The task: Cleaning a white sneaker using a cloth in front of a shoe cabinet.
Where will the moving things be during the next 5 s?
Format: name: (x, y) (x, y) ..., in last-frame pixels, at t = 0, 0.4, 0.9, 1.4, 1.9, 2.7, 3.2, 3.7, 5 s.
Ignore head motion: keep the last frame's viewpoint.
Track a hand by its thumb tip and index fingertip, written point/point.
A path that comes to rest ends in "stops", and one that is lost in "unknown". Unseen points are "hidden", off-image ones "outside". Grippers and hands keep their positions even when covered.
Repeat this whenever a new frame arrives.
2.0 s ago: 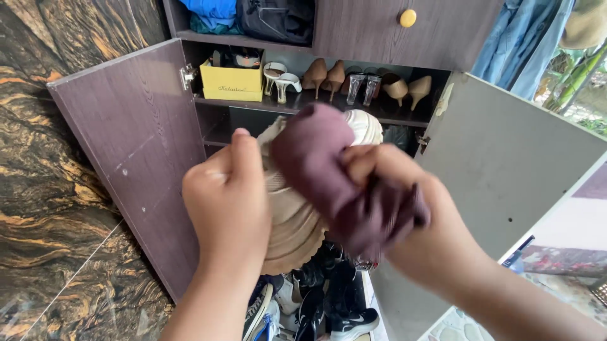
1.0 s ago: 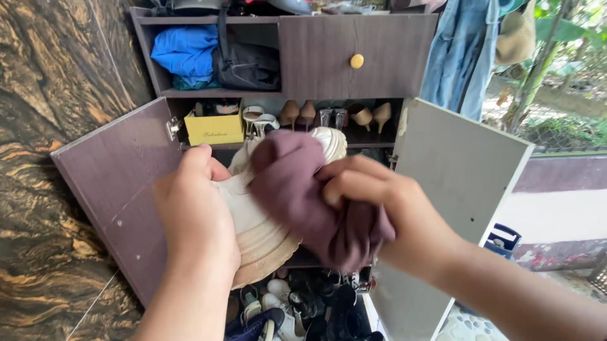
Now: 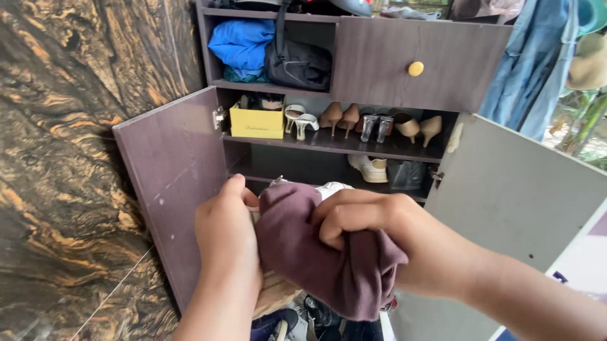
white sneaker with beige sole: (272, 284) (250, 276) (261, 243) (264, 238) (272, 239) (281, 250) (279, 257) (280, 292) (308, 228)
maroon cloth: (322, 254) (306, 255) (329, 211) (339, 188) (353, 172) (327, 172) (302, 190) (315, 233) (254, 268)
left hand: (236, 178)/(256, 203) (210, 182)/(230, 211) (204, 187)/(224, 221) (191, 183)/(212, 224) (213, 193)/(229, 238) (215, 216)/(223, 263) (225, 225)/(235, 270) (247, 213)/(254, 261) (197, 224)/(223, 247)
right hand: (351, 265)/(346, 232) (331, 269)/(329, 239) (342, 241)/(341, 217) (353, 215)/(350, 200) (377, 194)/(369, 172) (360, 183)/(343, 161) (322, 211)/(322, 191) (327, 265)/(334, 242) (281, 313)/(293, 297)

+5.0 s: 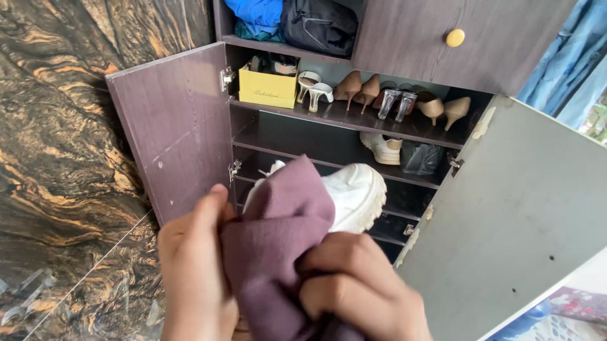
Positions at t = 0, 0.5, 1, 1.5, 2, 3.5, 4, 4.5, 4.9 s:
white sneaker with beige sole: (337, 208) (260, 256) (264, 245) (269, 244) (275, 244) (259, 245) (284, 258) (316, 268) (310, 265)
maroon cloth: (277, 248) (312, 237) (341, 204) (349, 226) (343, 254) (331, 195) (351, 183) (387, 188) (394, 180)
left hand: (217, 189)/(243, 217) (195, 176)/(214, 228) (199, 177)/(214, 235) (205, 178)/(221, 234) (214, 182)/(229, 237) (197, 192)/(204, 242) (229, 194)/(234, 249) (274, 203)/(261, 261) (249, 195)/(237, 262)
right hand: (303, 300)/(321, 288) (314, 255)/(344, 248) (349, 247)/(357, 219) (350, 251)/(363, 235) (349, 281)/(359, 255) (349, 207)/(339, 181) (374, 201)/(358, 177) (413, 202)/(386, 178) (425, 189)/(395, 171)

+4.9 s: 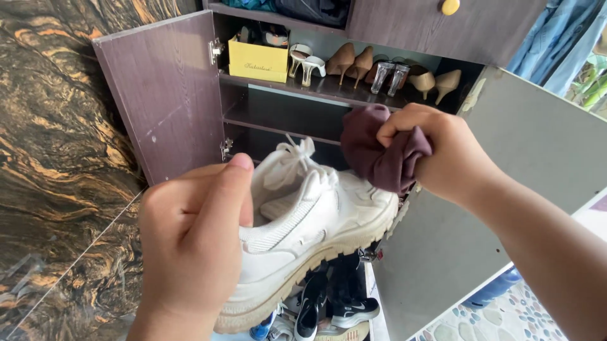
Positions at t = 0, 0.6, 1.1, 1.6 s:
white sneaker with beige sole: (305, 229) (271, 283) (254, 316) (265, 190)
maroon cloth: (381, 149) (349, 161) (345, 178) (368, 156)
left hand: (240, 164)/(233, 231) (229, 209)/(231, 235) (233, 310)/(245, 315) (237, 206)/(251, 190)
right hand: (410, 156)/(382, 139) (355, 154)/(355, 144) (350, 178)/(350, 166) (368, 176)/(363, 160)

